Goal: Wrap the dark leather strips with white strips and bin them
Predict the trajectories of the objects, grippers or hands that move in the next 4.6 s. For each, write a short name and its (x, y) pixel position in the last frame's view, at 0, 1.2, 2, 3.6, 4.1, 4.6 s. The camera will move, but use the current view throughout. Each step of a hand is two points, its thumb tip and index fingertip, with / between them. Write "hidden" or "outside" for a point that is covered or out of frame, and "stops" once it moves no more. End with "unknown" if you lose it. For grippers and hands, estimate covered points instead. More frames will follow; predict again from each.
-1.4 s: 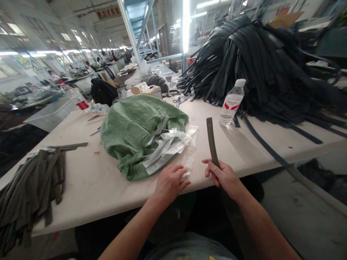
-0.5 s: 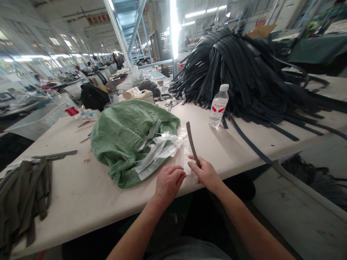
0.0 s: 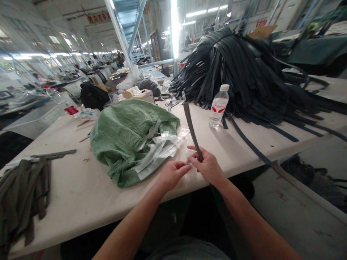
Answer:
dark leather strip: (198, 152) (202, 173) (190, 167) hidden hidden hidden
translucent white sleeve: (183, 153) (184, 137) (174, 137) hidden hidden hidden
left hand: (190, 164)/(191, 168) (186, 141)/(188, 144) (185, 153)/(188, 152) unknown
right hand: (190, 156)/(188, 147) (205, 186)/(204, 194) (196, 180)/(191, 187) (159, 169)/(156, 168) (163, 164)/(158, 161) (160, 165)/(159, 166)

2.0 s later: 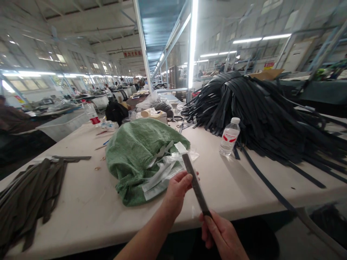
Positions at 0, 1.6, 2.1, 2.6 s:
right hand: (205, 212)/(199, 220) (168, 191)/(165, 190) (171, 187)/(166, 183) (168, 188)/(167, 189)

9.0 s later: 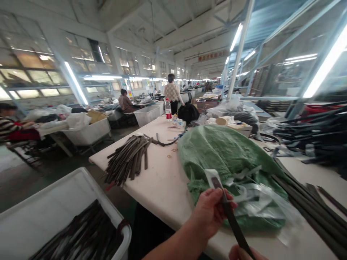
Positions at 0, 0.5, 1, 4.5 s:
dark leather strip: (236, 230) (210, 205) (209, 218) hidden
translucent white sleeve: (216, 184) (200, 182) (203, 197) hidden
left hand: (221, 192)/(226, 195) (212, 215)/(220, 216) (197, 198)/(205, 198) unknown

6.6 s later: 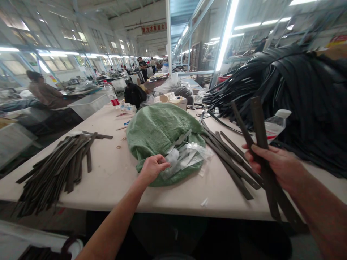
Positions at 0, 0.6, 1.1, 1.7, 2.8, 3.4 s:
dark leather strip: (255, 153) (218, 196) (213, 217) (209, 219) (207, 210) (197, 209)
translucent white sleeve: (172, 157) (175, 167) (180, 170) (177, 163) (176, 165) (181, 175)
dark leather strip: (264, 153) (228, 196) (224, 220) (213, 224) (210, 215) (208, 211)
left hand: (170, 164)/(166, 167) (175, 171)/(173, 173) (184, 185)/(182, 181) (184, 168)/(184, 171) (183, 170)/(185, 172) (184, 177)/(186, 178)
right hand: (246, 145)/(242, 148) (218, 200)/(209, 198) (215, 226)/(206, 228) (217, 242)/(210, 235) (212, 228)/(206, 219) (200, 216)/(193, 220)

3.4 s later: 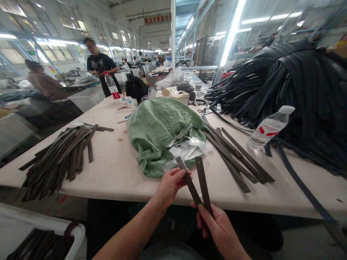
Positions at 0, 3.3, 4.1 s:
dark leather strip: (207, 201) hidden (235, 177)
left hand: (184, 168)/(186, 169) (103, 149)/(106, 149) (186, 162)/(179, 159)

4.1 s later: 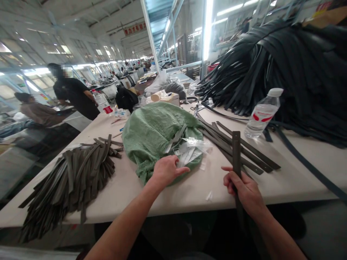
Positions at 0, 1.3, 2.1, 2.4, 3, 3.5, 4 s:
dark leather strip: (237, 173) (196, 167) (190, 201) (189, 203) (185, 207) (182, 190) (181, 195)
translucent white sleeve: (182, 160) (166, 171) (162, 166) (161, 168) (160, 170) (171, 171) (176, 182)
left hand: (185, 166)/(178, 164) (170, 172)/(172, 177) (166, 163)/(167, 166) (164, 163)/(165, 166) (171, 180)/(174, 182) (178, 184)/(184, 187) (171, 178)/(177, 173)
right hand: (229, 171)/(223, 168) (186, 166)/(181, 164) (192, 209)/(193, 221) (192, 209)/(194, 222) (189, 213)/(186, 220) (184, 203)/(182, 212) (183, 201)/(181, 209)

